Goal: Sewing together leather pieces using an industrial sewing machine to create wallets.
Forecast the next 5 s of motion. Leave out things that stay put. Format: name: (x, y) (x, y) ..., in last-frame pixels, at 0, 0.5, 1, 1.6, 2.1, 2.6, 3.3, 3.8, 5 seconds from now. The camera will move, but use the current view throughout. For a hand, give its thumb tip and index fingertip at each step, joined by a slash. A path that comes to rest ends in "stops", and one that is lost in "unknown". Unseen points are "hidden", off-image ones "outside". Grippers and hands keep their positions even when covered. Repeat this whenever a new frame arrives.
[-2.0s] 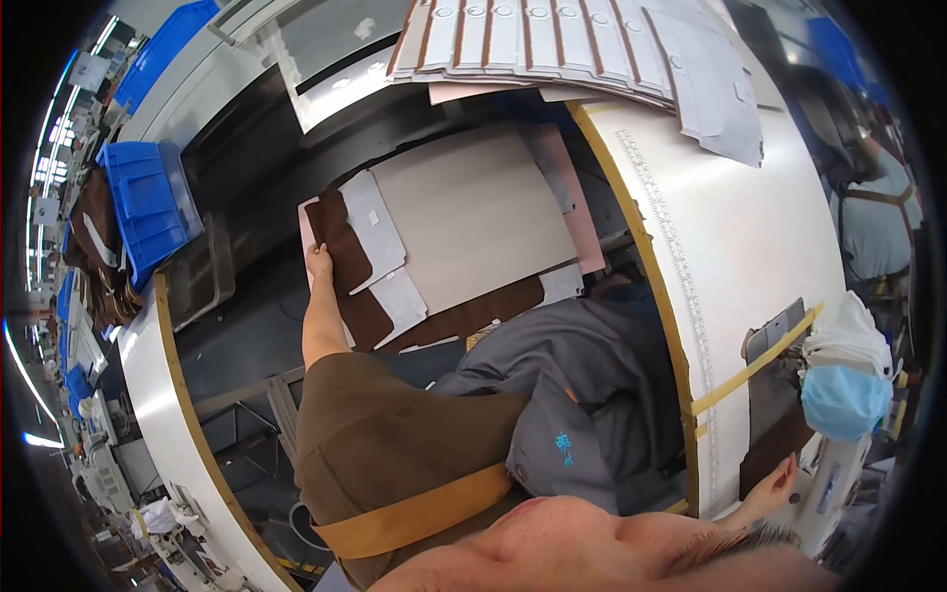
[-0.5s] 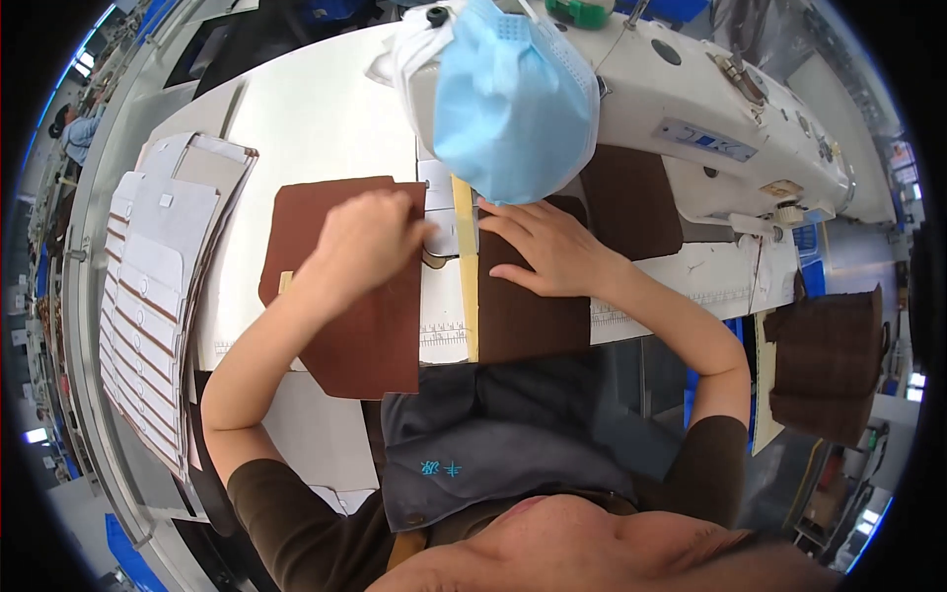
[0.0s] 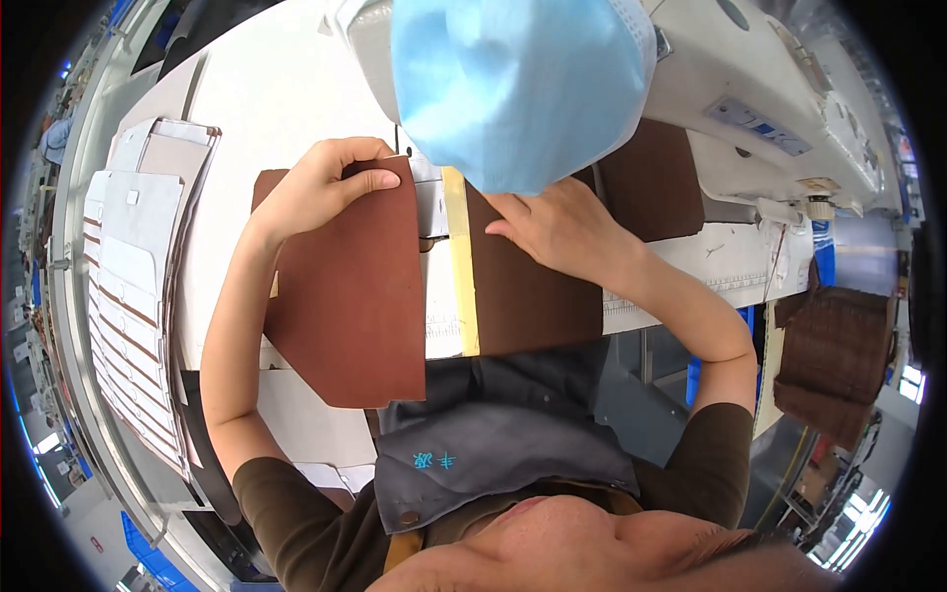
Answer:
angular reddish-brown leather panel: (349, 281) (388, 293) (393, 296) (395, 289) (386, 275) (387, 254) (387, 248) (388, 253) (368, 151)
dark brown rectangular piece: (536, 281) (538, 282) (541, 286) (542, 281) (529, 254) (535, 261) (539, 259) (537, 247) (551, 192)
left hand: (393, 175)/(395, 174) (432, 169)/(429, 164) (417, 177)/(445, 170) (406, 172)/(449, 164) (412, 175)/(444, 168) (457, 373)/(467, 364) (470, 364)/(473, 361) (472, 245)/(475, 209) (448, 230)/(457, 210)
right hand: (492, 230)/(482, 187) (493, 212)/(488, 177) (492, 210)/(484, 179) (497, 204)/(493, 182) (508, 267)/(490, 239) (502, 360)/(501, 359) (506, 359)/(505, 361) (503, 372)/(500, 362) (491, 246)/(499, 246)

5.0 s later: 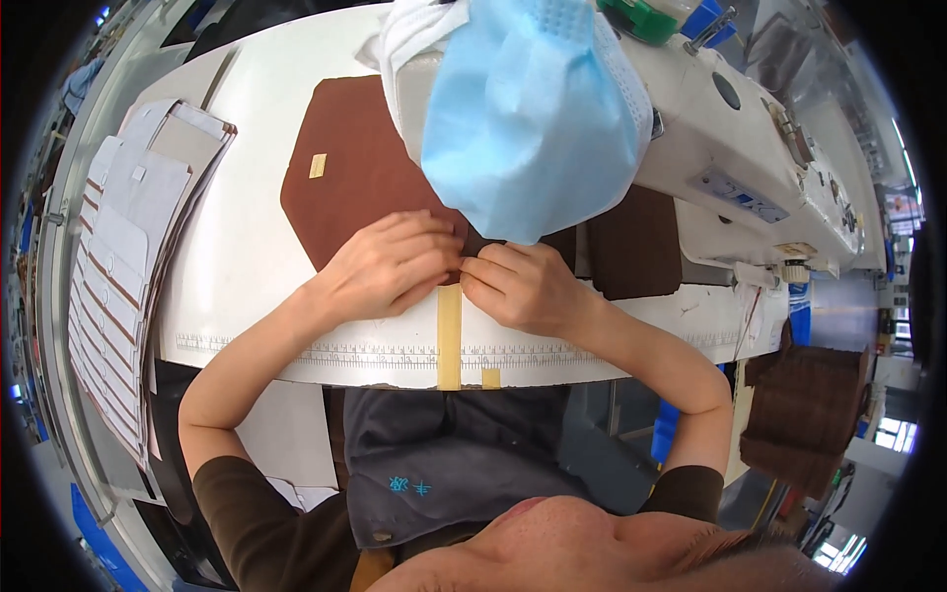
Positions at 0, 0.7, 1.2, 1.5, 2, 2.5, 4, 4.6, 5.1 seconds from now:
angular reddish-brown leather panel: (373, 178) (354, 133) (354, 110) (394, 127) (275, 279) (228, 355) hidden hidden hidden
dark brown rectangular piece: (542, 241) hidden hidden hidden (370, 209) (277, 400) hidden hidden hidden
rounded reddish-brown leather panel: hidden hidden hidden hidden (113, 262) hidden (153, 212) (110, 177) (265, 226)
dark brown rectangular piece: hidden hidden hidden hidden (641, 245) (641, 245) (541, 319) (553, 291) (559, 325)
left hand: (439, 266)/(450, 247) (419, 222)/(438, 217) (410, 195)/(442, 190) (443, 34)/(441, 17) (254, 163)/(253, 162) (264, 416)/(258, 393) (119, 221)/(115, 233) (72, 153)/(69, 134) (512, 357)/(532, 301)
right hand: (478, 286)/(486, 287) (498, 232)/(483, 207) (526, 266)/(519, 260) (514, 264)/(505, 258) (402, 341)/(397, 303) (340, 470)/(298, 441) (529, 313)/(528, 290) (563, 214)/(583, 170) (605, 173)/(612, 171)

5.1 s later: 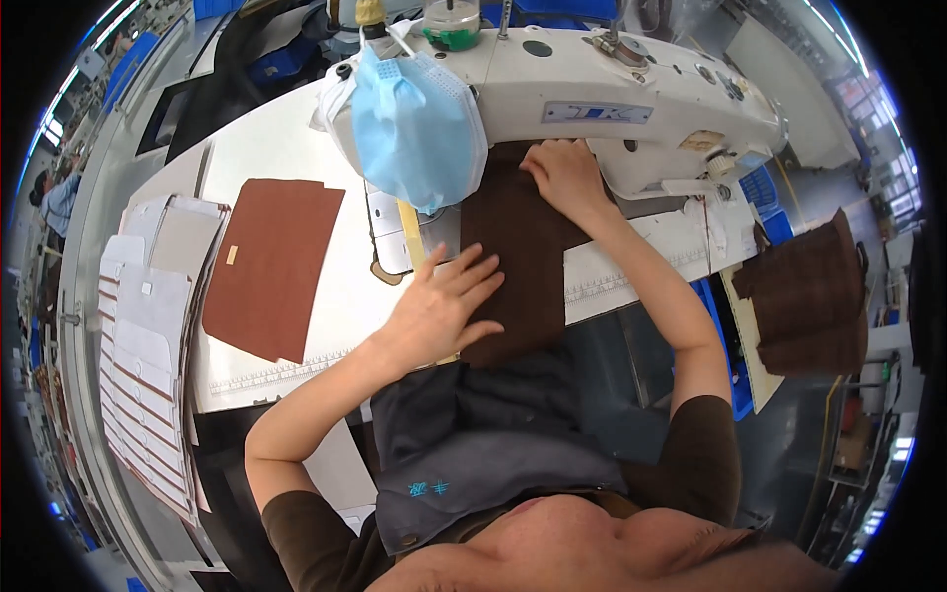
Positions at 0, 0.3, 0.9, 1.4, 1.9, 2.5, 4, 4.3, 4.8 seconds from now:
rounded reddish-brown leather panel: (274, 269) (274, 269) (339, 319) (388, 313) (384, 309) (386, 312) (370, 307) (367, 280) (356, 241)
dark brown rectangular piece: (512, 274) (509, 275) (484, 280) (490, 288) (489, 283) (490, 286) (478, 268) (476, 253) (475, 237)
left hand: (496, 327)/(497, 274) (425, 295)/(426, 249) (366, 229)/(357, 207) (396, 223)/(405, 218) (379, 225)/(410, 215) (385, 219)/(413, 208) (431, 283)/(437, 254) (428, 269)/(433, 242) (434, 284)/(437, 263)
right hand: (531, 159)/(537, 155) (488, 228)/(481, 207) (444, 271)/(432, 222) (450, 254)/(434, 222) (448, 255)/(435, 223) (447, 247)/(438, 220) (480, 383)/(470, 371) (472, 356)/(464, 347) (461, 319)/(455, 309)

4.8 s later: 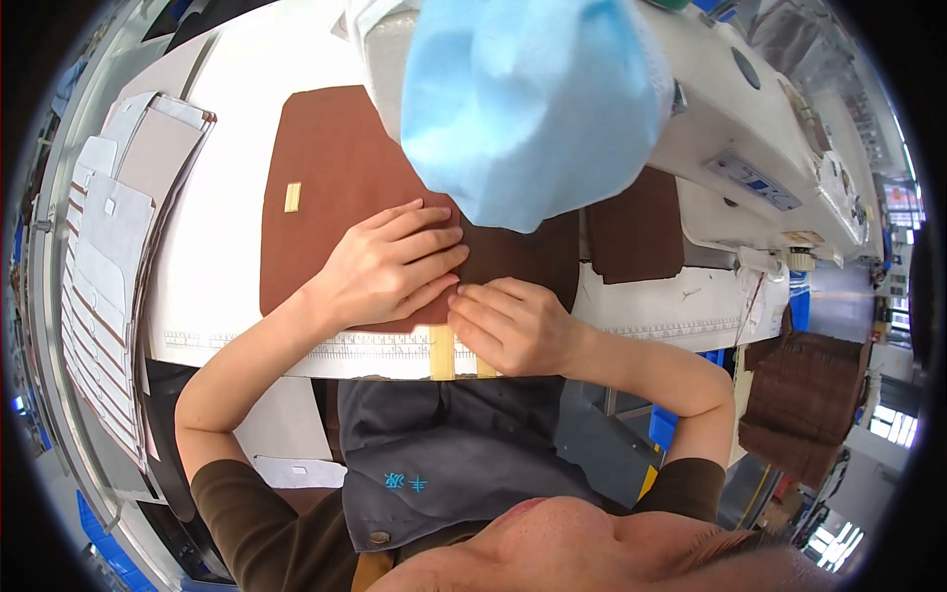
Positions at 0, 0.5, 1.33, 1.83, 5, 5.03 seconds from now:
rounded reddish-brown leather panel: (360, 200) (351, 163) (339, 108) (353, 84) hidden hidden
dark brown rectangular piece: (525, 252) (556, 238) hidden hidden hidden hidden
left hand: (447, 276)/(458, 252) (415, 275)/(434, 257) (414, 193)/(429, 184) (428, 129)/(444, 118) (355, 213)/(340, 176) (369, 212)/(350, 179)
right hand: (470, 327)/(466, 315) (467, 264)/(467, 262) (493, 220)/(476, 196) (596, 228)/(589, 214) (505, 301)/(503, 259) (501, 303)/(498, 257)

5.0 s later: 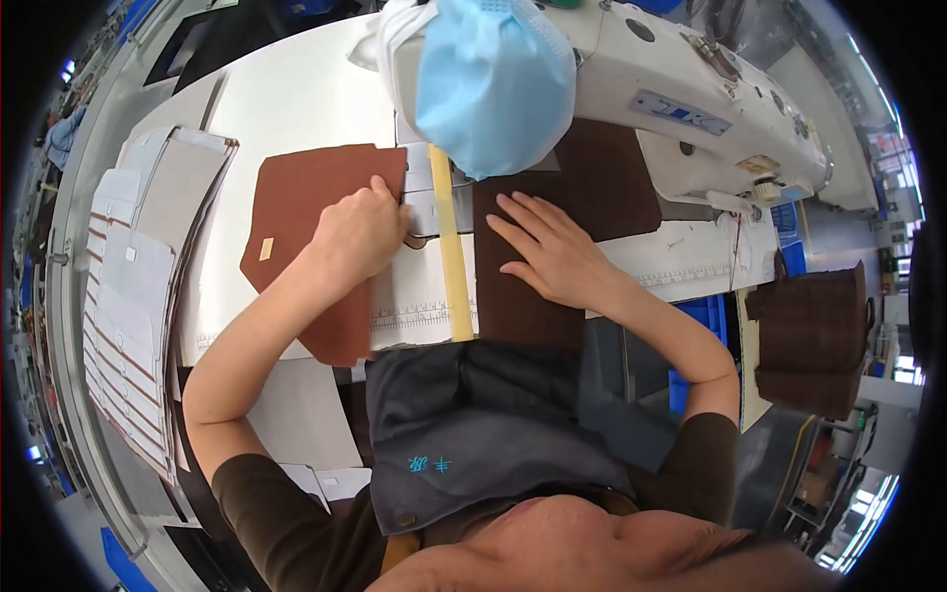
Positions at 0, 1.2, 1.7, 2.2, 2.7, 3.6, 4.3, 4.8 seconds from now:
angular reddish-brown leather panel: (323, 249) (401, 283) (399, 281) (393, 261) (394, 266) (394, 264) (391, 256) (382, 250)
dark brown rectangular piece: (528, 269) (523, 277) (522, 276) (517, 243) (520, 259) (521, 259) (522, 250) (515, 239)
left hand: (384, 212)/(365, 187) (405, 190)/(444, 180) (403, 191)/(441, 183) (439, 274)/(459, 249) (456, 363)/(462, 354) (459, 363)/(470, 353) (465, 322)/(468, 307) (466, 236)/(464, 200)
right hand: (507, 274)/(499, 234) (482, 231)/(473, 192) (482, 235)/(474, 196) (493, 334)/(485, 300) (490, 351)/(487, 350) (495, 362)/(496, 361) (494, 362)/(492, 355) (489, 347)/(487, 339)

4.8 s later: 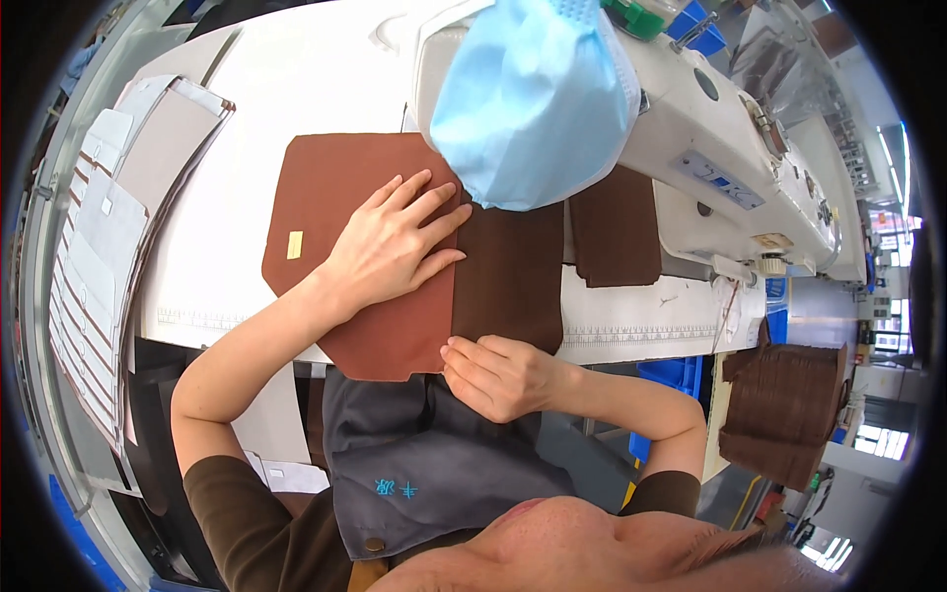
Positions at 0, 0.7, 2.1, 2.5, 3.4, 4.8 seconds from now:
angular reddish-brown leather panel: (364, 252) (366, 180) (368, 92) (389, 116) (290, 374) hidden
dark brown rectangular piece: (509, 266) (515, 250) hidden hidden (315, 299) hidden
dark brown rectangular piece: hidden hidden hidden (587, 243) (587, 243) (610, 221)
left hand: (456, 252)/(461, 213) (445, 255)/(454, 230) (423, 183)/(444, 178) (438, 59)/(440, 48) (260, 297)/(225, 282) (77, 284)/(75, 288)
right hand: (461, 373)/(460, 365) (462, 307)/(460, 296) (501, 230)/(487, 214) (611, 213)/(620, 199) (344, 369)/(347, 339) (619, 244)/(627, 243)

